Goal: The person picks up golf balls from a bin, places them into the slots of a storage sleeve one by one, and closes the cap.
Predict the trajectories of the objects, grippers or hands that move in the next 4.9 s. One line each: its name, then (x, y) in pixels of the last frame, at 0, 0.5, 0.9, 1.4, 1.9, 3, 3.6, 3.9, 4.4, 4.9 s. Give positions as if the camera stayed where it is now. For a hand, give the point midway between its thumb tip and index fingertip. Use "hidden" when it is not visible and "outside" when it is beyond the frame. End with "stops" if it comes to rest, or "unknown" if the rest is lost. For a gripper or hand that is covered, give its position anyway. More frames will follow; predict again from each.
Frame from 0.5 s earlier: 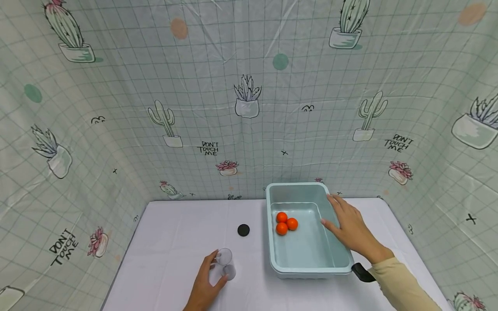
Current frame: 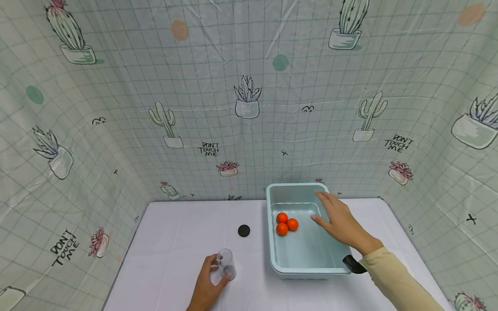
orange golf ball: (282, 230) (282, 230) (282, 230) (282, 230) (282, 230) (279, 234) (279, 241) (284, 234) (296, 220) (299, 223)
right hand: (314, 203) (301, 205) (292, 209) (287, 216) (281, 222) (280, 232) (282, 239) (285, 232) (295, 222) (298, 225)

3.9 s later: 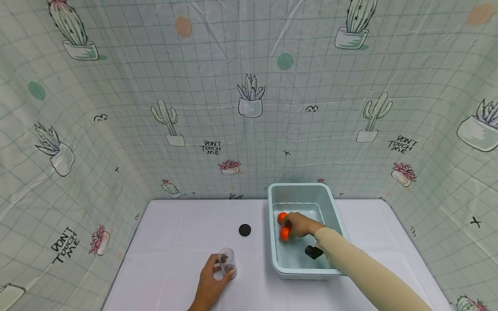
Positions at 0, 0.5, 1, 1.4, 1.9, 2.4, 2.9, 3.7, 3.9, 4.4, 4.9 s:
orange golf ball: (286, 234) (297, 220) (301, 223) (293, 232) (274, 246) (248, 255) (235, 255) (229, 253) (228, 253) (226, 254) (229, 268)
right hand: (286, 232) (297, 222) (300, 226) (294, 232) (274, 247) (248, 255) (236, 254) (231, 252) stops

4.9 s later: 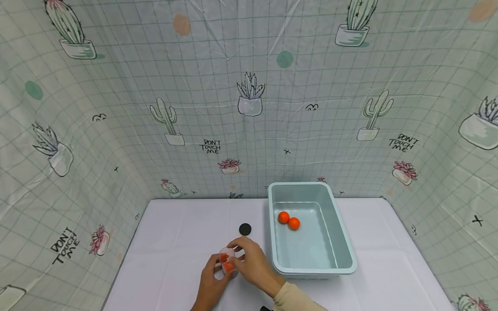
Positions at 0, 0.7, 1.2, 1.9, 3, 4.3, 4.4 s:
right hand: (231, 251) (253, 237) (287, 221) (304, 204) (296, 213) (295, 225) (295, 226)

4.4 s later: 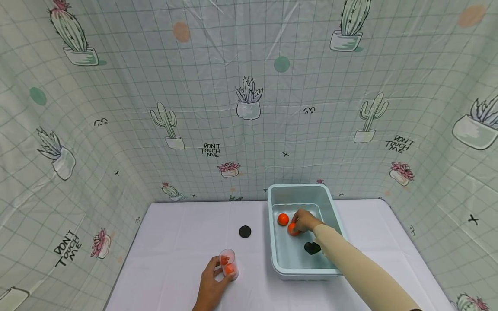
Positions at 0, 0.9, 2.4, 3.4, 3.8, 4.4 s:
orange golf ball: (293, 229) (296, 212) (244, 253) (229, 256) (228, 256) (229, 265)
right hand: (295, 227) (297, 212) (244, 252) (231, 254) (229, 254) (233, 252)

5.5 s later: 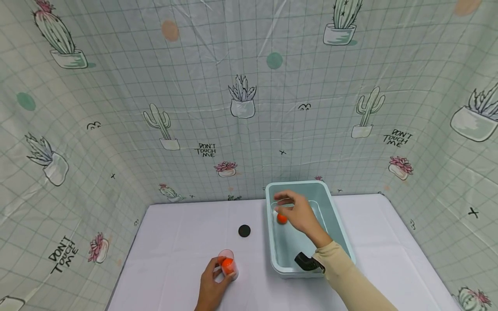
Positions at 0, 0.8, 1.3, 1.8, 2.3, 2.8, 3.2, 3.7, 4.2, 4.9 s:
orange golf ball: (282, 218) (282, 218) (282, 218) (282, 218) (282, 218) (283, 226) (284, 224) (286, 211) (288, 208) (277, 219)
right hand: (276, 201) (282, 201) (283, 206) (284, 210) (284, 215) (282, 224) (283, 222) (285, 210) (286, 207) (276, 217)

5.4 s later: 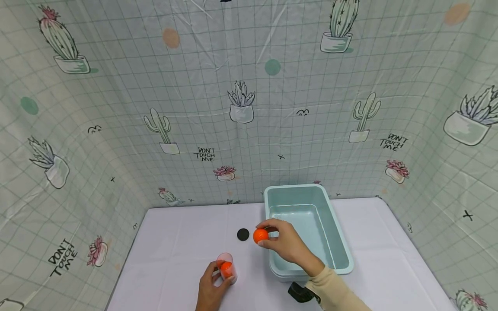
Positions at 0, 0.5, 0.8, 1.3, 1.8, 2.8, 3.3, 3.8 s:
orange golf ball: (261, 236) (242, 253) (234, 258) (229, 258) (225, 259) stops
right hand: (259, 235) (240, 251) (233, 255) (227, 256) (224, 257) (223, 258) (230, 250) (238, 244)

